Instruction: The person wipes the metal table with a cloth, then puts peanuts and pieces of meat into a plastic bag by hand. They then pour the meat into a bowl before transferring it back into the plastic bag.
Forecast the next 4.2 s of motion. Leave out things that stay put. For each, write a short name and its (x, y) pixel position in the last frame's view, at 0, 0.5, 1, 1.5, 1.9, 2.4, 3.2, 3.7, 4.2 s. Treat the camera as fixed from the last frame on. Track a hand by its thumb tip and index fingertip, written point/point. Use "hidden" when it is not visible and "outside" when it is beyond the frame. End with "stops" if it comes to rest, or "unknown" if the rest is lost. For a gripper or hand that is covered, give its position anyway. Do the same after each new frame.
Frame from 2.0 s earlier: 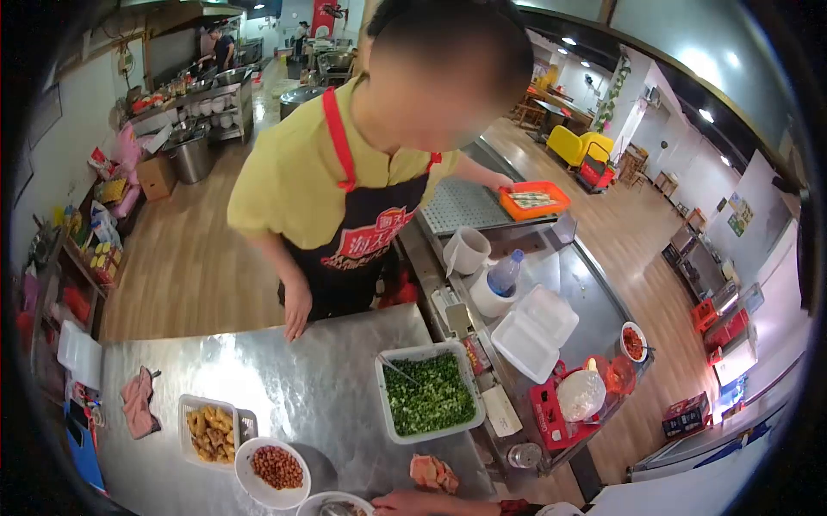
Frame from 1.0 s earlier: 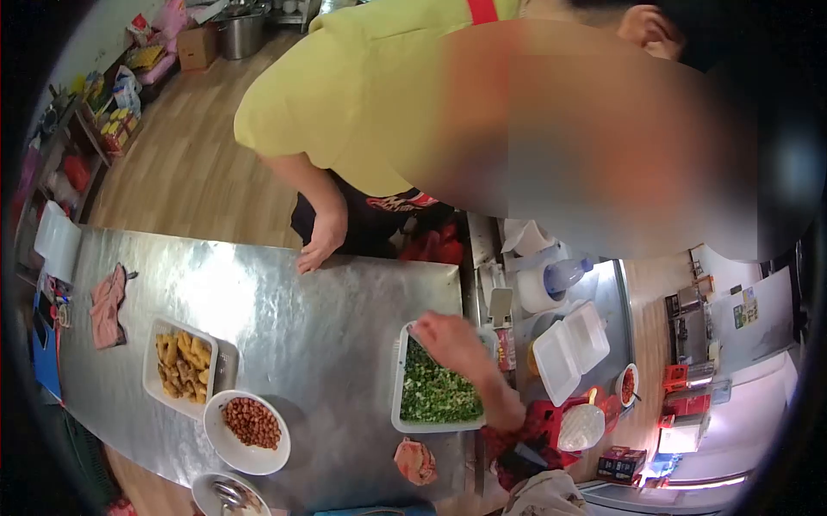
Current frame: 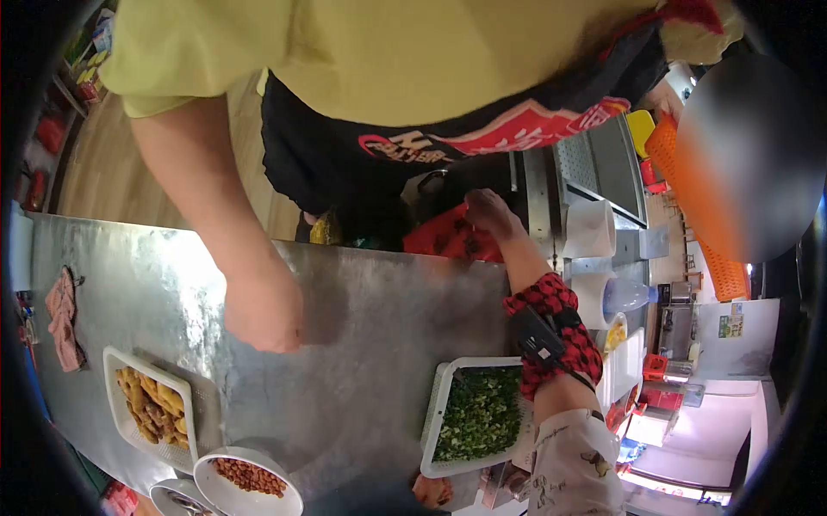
left hand: outside/(242, 507) outside/(241, 510) outside/(226, 515) outside outside (337, 515)/outside (333, 502)/(332, 503) (326, 501)/(326, 501) (325, 503)/(326, 503)
right hand: (467, 211)/(469, 207) (453, 239)/(445, 232) (366, 380)/(358, 361) outside (338, 479)/(340, 473) (302, 353)/(303, 344) (311, 331)/(303, 322) (306, 327)/(308, 314) (291, 330)/(295, 321)

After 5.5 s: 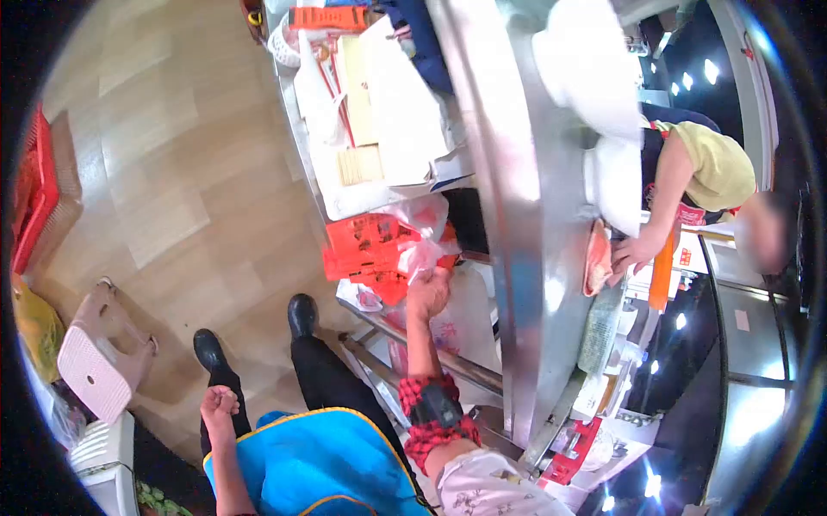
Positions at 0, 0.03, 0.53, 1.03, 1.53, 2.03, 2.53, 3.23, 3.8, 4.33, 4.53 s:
clear plastic bag: (420, 252) (421, 252) (374, 297) (352, 309) (322, 325) (261, 383) outside (654, 309) (615, 290) (675, 297) (692, 291)
bundle of clear plastic bags: (416, 217) (417, 215) (396, 232) (363, 245) (441, 219) hidden hidden hidden hidden hidden hidden
left hand: (228, 392)/(227, 393) (228, 395)/(227, 395) (331, 345)/(325, 337) (354, 334)/(354, 324) (300, 349)/(306, 339) (193, 394)/(222, 395) unknown
right hand: (423, 269)/(428, 273) (423, 269)/(428, 272) (400, 296)/(392, 297) (347, 291)/(342, 281) (440, 223)/(436, 227) (317, 374)/(291, 353) (616, 482)/(603, 437) (667, 333)/(663, 311) (641, 329)/(622, 315) (674, 332)/(662, 317) (688, 336)/(693, 309)

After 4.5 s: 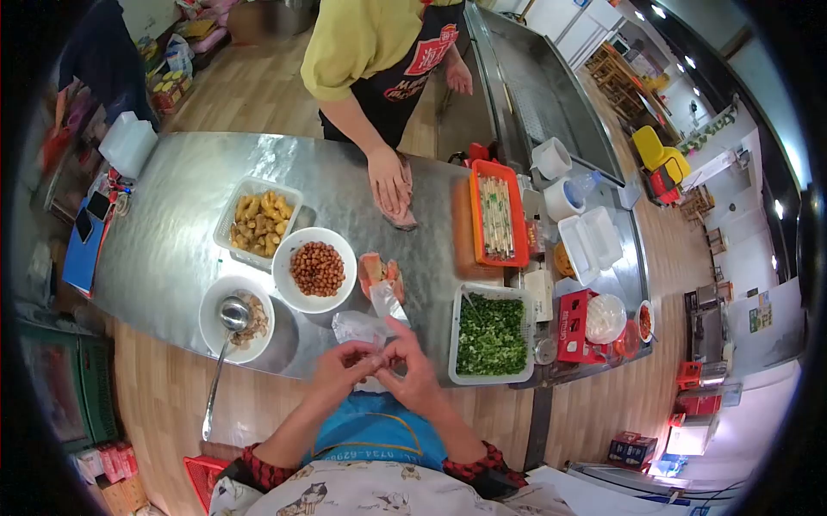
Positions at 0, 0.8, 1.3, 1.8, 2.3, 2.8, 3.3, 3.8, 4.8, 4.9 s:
white bowl: (314, 270) (314, 270) (314, 270) (314, 270) (314, 270) (316, 269) (343, 278) (439, 338) (381, 339) (377, 339)
clear plastic bag: (364, 330) (368, 362) (357, 374) (381, 370) (353, 363) (302, 401) (300, 379) (320, 325) (291, 297) (294, 293)
portion of roasted peanuts: (317, 268) (317, 268) (317, 268) (317, 268) (317, 268) (316, 270) (340, 278) (428, 327) (375, 337) (373, 336)
left hand: (371, 356)/(373, 354) (297, 344)/(299, 345) (344, 374)/(337, 357) (341, 365)/(333, 359) (344, 416)/(342, 409) (267, 417)/(284, 422) (270, 412)/(278, 409) (306, 326)/(317, 310) (344, 359)/(339, 338) (342, 355)/(337, 333)
right hand: (379, 367)/(389, 327) (434, 356)/(434, 354) (387, 363)/(380, 336) (448, 355)/(442, 333) (430, 382)/(424, 365) (335, 296)/(329, 299) (360, 303)/(369, 281) (464, 366)/(459, 329) (386, 364)/(383, 357) (384, 364)/(380, 361)

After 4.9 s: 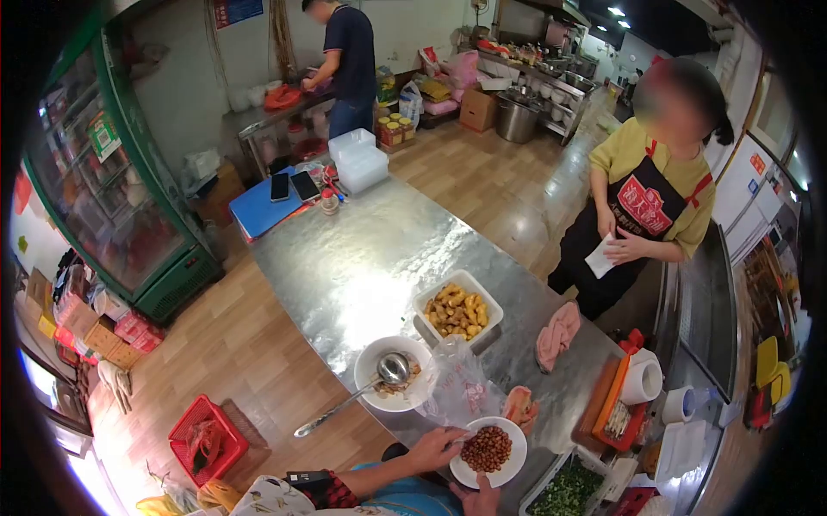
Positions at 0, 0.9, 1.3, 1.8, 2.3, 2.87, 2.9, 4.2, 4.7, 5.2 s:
white bowl: (487, 453) (489, 451) (488, 451) (487, 452) (494, 448) (524, 446) (525, 446) (540, 425) (550, 435) (498, 461)
clear plastic bag: (456, 384) (453, 377) (496, 389) (499, 411) (496, 412) (505, 433) (505, 434) (511, 419) (513, 417) (480, 409)
portion of roasted peanuts: (486, 449) (490, 445) (488, 450) (489, 447) (496, 447) (512, 440) (511, 441) (497, 417) (501, 409) (489, 413)
left hand: (461, 450)/(468, 432) (463, 429)/(476, 419) (448, 435)/(450, 427) (448, 461)/(446, 445) (464, 461)/(465, 443) (500, 479)/(510, 496) (502, 481)/(511, 498) (527, 469)/(539, 483) (496, 451)/(504, 461) (467, 423)/(469, 426)
right hand: (483, 473)/(478, 469) (499, 396)/(504, 388) (533, 438)/(534, 431) (508, 471)/(513, 467) (510, 472)/(512, 460) (549, 451)/(575, 424) (550, 451)/(575, 424) (570, 429)/(590, 391) (589, 434)/(600, 409) (523, 468)/(514, 459)

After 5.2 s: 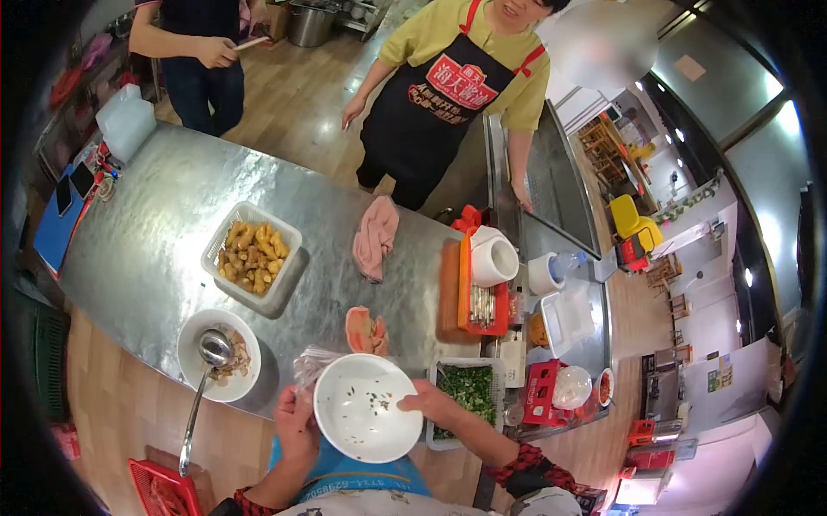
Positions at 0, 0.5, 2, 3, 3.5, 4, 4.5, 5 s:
white bowl: (368, 408) (370, 407) (419, 306) stops
clear plastic bag: (311, 368) (310, 369) (369, 388) (360, 407) (336, 401) (347, 391) (335, 392) (349, 377)
portion of roasted peanuts: (325, 365) (313, 375) (342, 398) hidden hidden hidden hidden hidden
left hand: (305, 390)/(310, 390) (280, 371)/(281, 381) (297, 408)/(293, 375) (347, 402)/(343, 395) (345, 417)/(344, 410) (332, 401)/(321, 395) (328, 390)/(328, 388) (313, 396)/(307, 397)
right hand: (400, 405)/(385, 397) (412, 411)/(413, 365) (438, 372)/(442, 359) (371, 427)/(368, 408) (358, 405)/(341, 385) (354, 416)/(346, 410) (343, 386)/(327, 373) (391, 357)/(388, 353)

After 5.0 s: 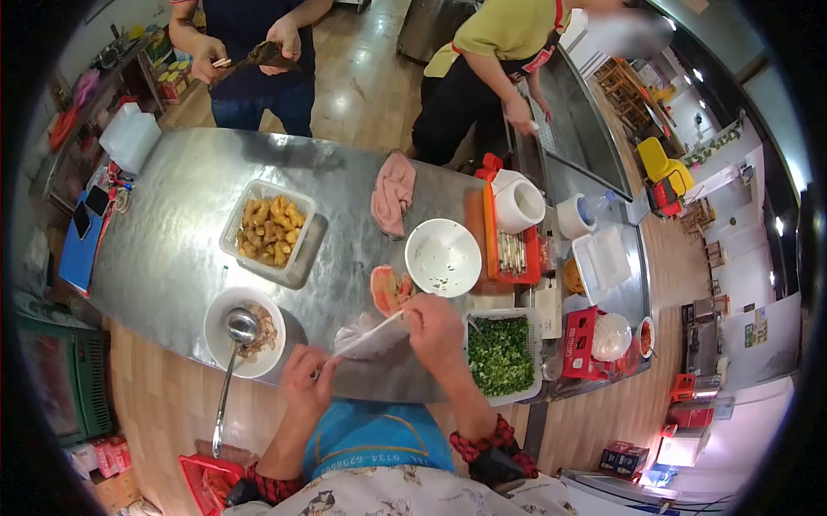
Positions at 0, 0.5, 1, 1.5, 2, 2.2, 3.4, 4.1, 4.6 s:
clear plastic bag: (370, 337) (367, 345) (357, 358) (372, 344) (354, 361) (347, 353) (379, 330) (471, 199) (451, 197)
portion of roasted peanuts: hidden hidden hidden hidden hidden hidden (375, 344) (425, 253) (452, 202)
left hand: (335, 360)/(328, 362) (325, 359)/(331, 359) (374, 365)/(371, 362) (359, 356)/(350, 351) (349, 359)/(355, 354) (341, 345)/(341, 342) (331, 384)/(328, 381) (319, 386)/(319, 388) (331, 383)/(330, 383)
right hand: (412, 311)/(408, 307) (410, 326)/(403, 324) (382, 358)/(372, 347) (397, 380)/(392, 376) (357, 342)/(343, 336) (358, 346)/(346, 336) (397, 322)/(397, 310) (506, 196)/(507, 185) (372, 313)/(368, 293)

